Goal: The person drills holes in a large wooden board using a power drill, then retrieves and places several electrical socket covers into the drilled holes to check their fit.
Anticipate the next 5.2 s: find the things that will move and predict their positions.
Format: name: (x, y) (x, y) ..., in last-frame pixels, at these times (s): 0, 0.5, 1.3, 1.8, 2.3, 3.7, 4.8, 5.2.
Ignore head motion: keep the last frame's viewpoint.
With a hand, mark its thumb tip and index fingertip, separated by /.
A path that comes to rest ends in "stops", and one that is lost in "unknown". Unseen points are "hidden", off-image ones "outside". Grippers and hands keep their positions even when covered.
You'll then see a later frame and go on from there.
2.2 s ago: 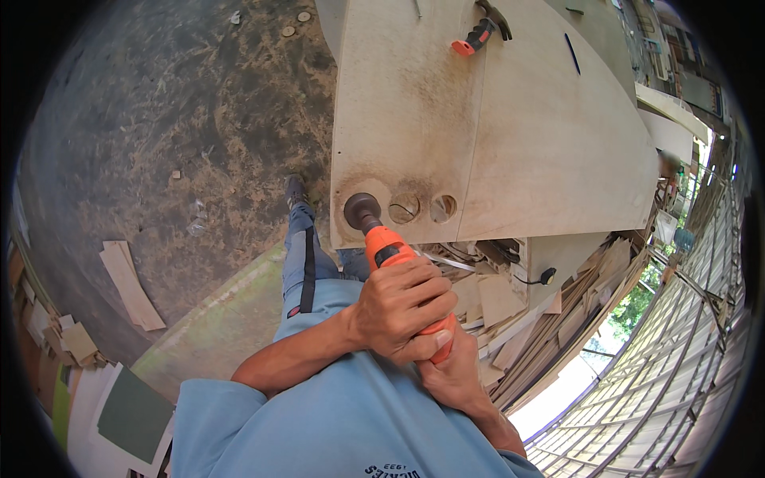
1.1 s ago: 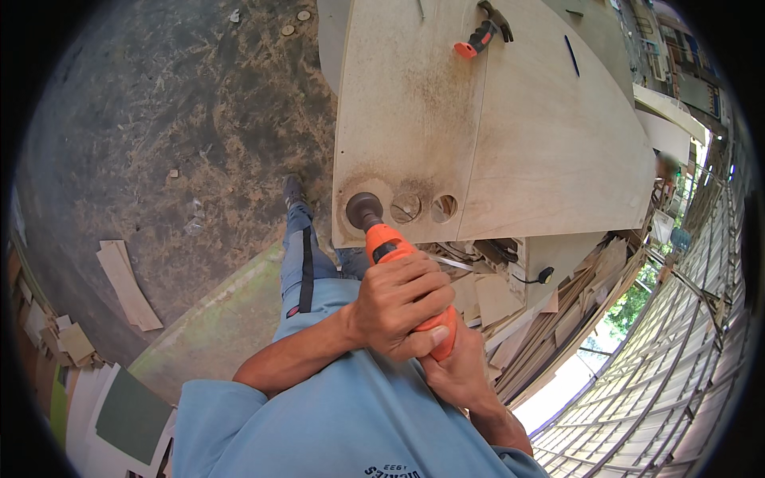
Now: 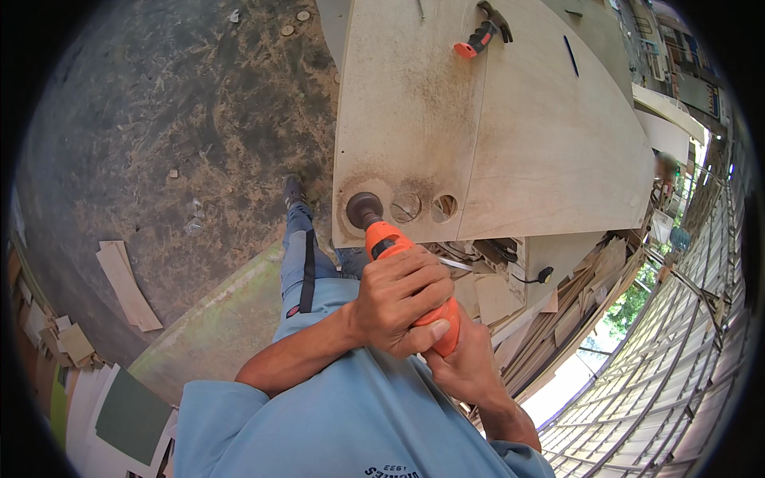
left hand: (443, 322)/(445, 287) (445, 319)/(446, 286) (446, 318)/(447, 283) (448, 316)/(447, 282) (449, 314)/(451, 282) (466, 311)/(465, 282) (471, 313)/(467, 285) (462, 317)/(460, 289)
right hand: (424, 342)/(431, 300) (426, 339)/(433, 309) (423, 340)/(435, 298) (421, 339)/(434, 298) (422, 339)/(434, 298) (426, 334)/(435, 317) (427, 334)/(432, 311) (418, 339)/(427, 316)

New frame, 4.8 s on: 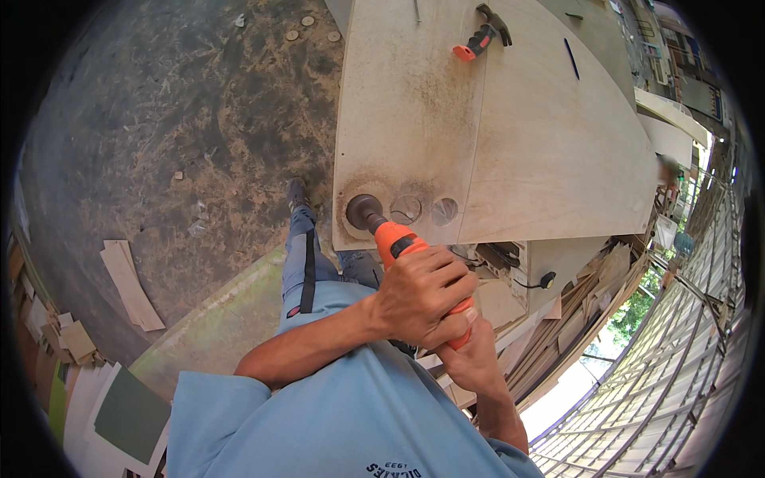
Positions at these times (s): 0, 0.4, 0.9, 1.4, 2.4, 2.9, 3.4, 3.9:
left hand: (468, 315)/(465, 286) (459, 318)/(457, 290) (444, 321)/(447, 289) (446, 317)/(448, 284) (446, 318)/(447, 285) (440, 323)/(441, 288) (452, 312)/(453, 278) (451, 296)/(450, 268)
right hand: (425, 336)/(430, 313) (416, 341)/(426, 318) (418, 342)/(428, 312) (423, 338)/(430, 315) (424, 335)/(431, 312) (425, 337)/(432, 309) (437, 337)/(441, 297) (431, 328)/(436, 298)

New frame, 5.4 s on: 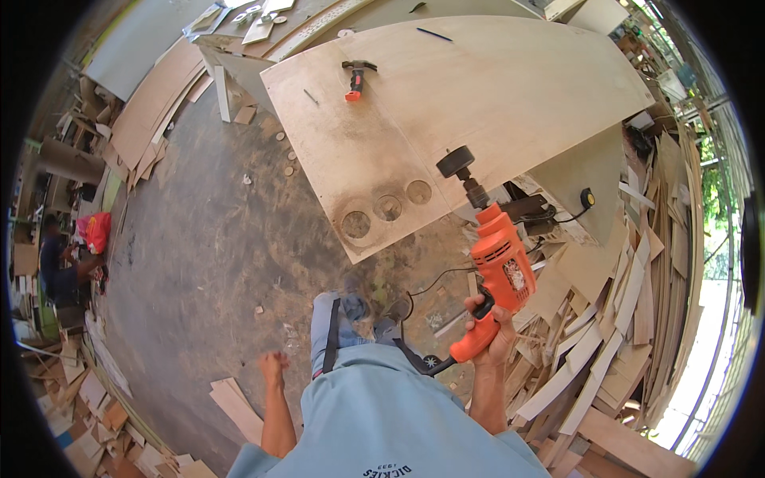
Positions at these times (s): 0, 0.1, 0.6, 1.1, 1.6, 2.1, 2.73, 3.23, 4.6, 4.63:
orange power drill with hole saw: (498, 253) (496, 260) (386, 208) (348, 127) (358, 98) (357, 110) stops
claw hammer with black and orange handle: (356, 79) (356, 79) (356, 79) (356, 79) (356, 79) (356, 79) (356, 79) (376, 77) (336, 85) (335, 85)
long metal nail: (311, 97) (311, 97) (311, 97) (311, 97) (311, 97) (311, 97) hidden hidden (333, 72) (333, 72)
left hand: (276, 350)/(284, 352) (285, 366)/(292, 368) (236, 325)/(243, 326) (211, 268)/(218, 270) (210, 250)/(216, 254) (274, 136)/(279, 127) (327, 132)/(339, 120) (320, 121)/(328, 116) (331, 80)/(335, 81) (331, 80)/(336, 82)
right hand: (500, 309)/(490, 290) (491, 313)/(480, 293) (381, 254)/(382, 238) (350, 159)/(350, 150) (358, 125)/(357, 123) (359, 134)/(375, 143) (382, 148)/(393, 163) (382, 107)/(398, 113) (322, 92)/(336, 100) (321, 91)/(336, 99)

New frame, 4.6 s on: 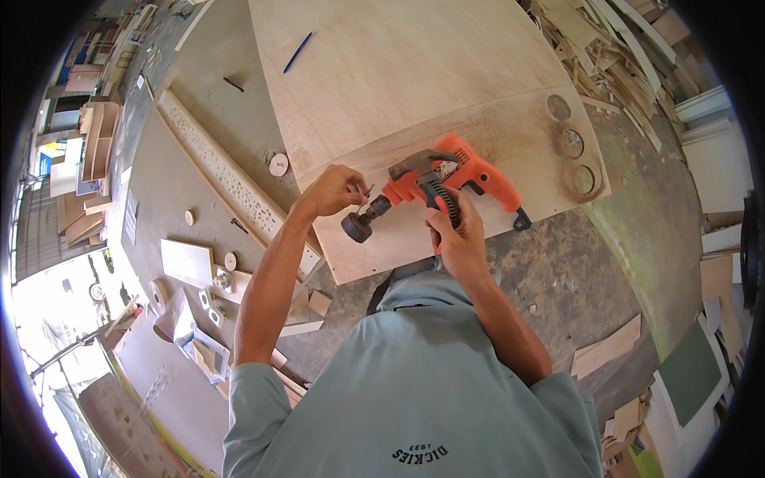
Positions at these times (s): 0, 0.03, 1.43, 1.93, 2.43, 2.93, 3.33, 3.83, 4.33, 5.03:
claw hammer with black and orange handle: (433, 189) (432, 189) (410, 175) (395, 182) (382, 208) (376, 223) (394, 204) (457, 147) (432, 102) (440, 110)
long metal nail: (366, 197) (365, 197) (368, 203) (367, 213) (363, 225) (361, 233) (361, 229) hidden hidden hidden
round plywood cutout disc: hidden hidden hidden hidden hidden hidden (346, 262) (346, 262) (339, 263) (265, 197)
left hand: (363, 202)/(363, 197) (364, 202)/(364, 197) (365, 206)/(365, 208) (367, 215)/(365, 214) (365, 226)/(366, 224) (363, 236)/(362, 230) (359, 236)/(359, 231) (293, 194)/(293, 185) (352, 271)/(331, 253) (283, 202)/(263, 194)
right hand: (429, 210)/(433, 192) (427, 212)/(431, 193) (403, 197)/(412, 172) (402, 195)/(406, 176) (397, 208)/(403, 178) (391, 228)/(396, 211) (400, 216)/(408, 190) (464, 156)/(462, 139) (439, 105)/(438, 100) (540, 187)/(546, 173)

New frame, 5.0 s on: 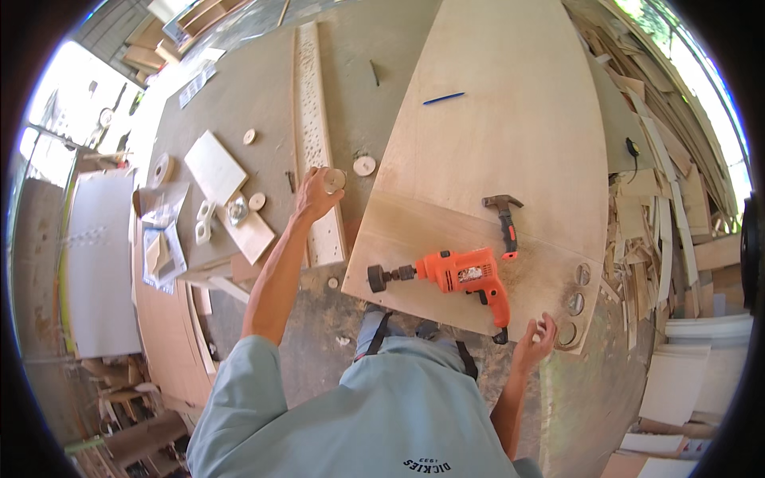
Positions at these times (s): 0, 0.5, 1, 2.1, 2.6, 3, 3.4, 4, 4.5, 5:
round plywood cutout disc: (333, 179) (346, 171) (359, 163) hidden (207, 171) hidden hidden hidden hidden hidden
left hand: (341, 194)/(330, 175) (382, 185)/(380, 166) (365, 176)/(365, 153) (268, 143)/(265, 130) (219, 172)/(215, 162) (199, 292)/(199, 293) (282, 344)/(280, 348) (440, 369)/(446, 350) (546, 414)/(574, 398) (553, 352)/(552, 325)
right hand: (535, 321)/(544, 314) (486, 373)/(493, 372) (476, 356)/(477, 356) (445, 391)/(444, 399) (450, 383)/(452, 387) (436, 372)/(438, 374) (444, 384)/(443, 384) (511, 421)/(505, 411) (559, 404)/(556, 389) (653, 317)/(640, 312)

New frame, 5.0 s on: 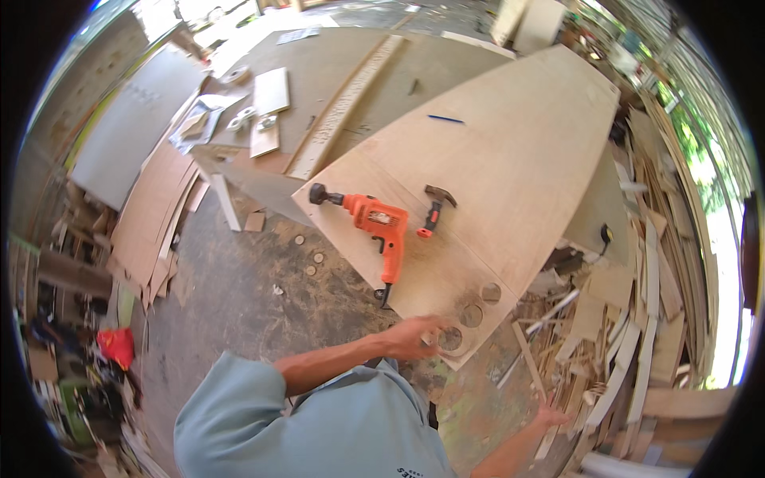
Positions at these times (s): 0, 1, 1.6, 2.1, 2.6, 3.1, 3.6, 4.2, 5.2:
pair of white socket covers: (241, 118) (241, 118) (253, 123) (237, 134) (265, 200) (266, 313) (296, 396) (388, 445) (449, 408)
square socket with metal back: (265, 122) (265, 122) (273, 123) (286, 132) (288, 184) (291, 305) (311, 402) (415, 442) (470, 406)
left hand: (435, 350)/(447, 325) (234, 169)/(225, 163) (267, 125)/(262, 111) (232, 127)/(243, 125) (254, 184)/(269, 183) (259, 292)/(278, 293) (309, 389)/(320, 387) (371, 445)/(383, 436) (442, 418)/(443, 404)
right hand: (570, 412)/(558, 404) (306, 158)/(316, 142) (273, 143)/(279, 125) (279, 128)/(289, 141) (267, 191)/(306, 184) (279, 300)/(309, 296) (300, 409)/(322, 390) (407, 451)/(410, 424) (460, 427)/(462, 394)

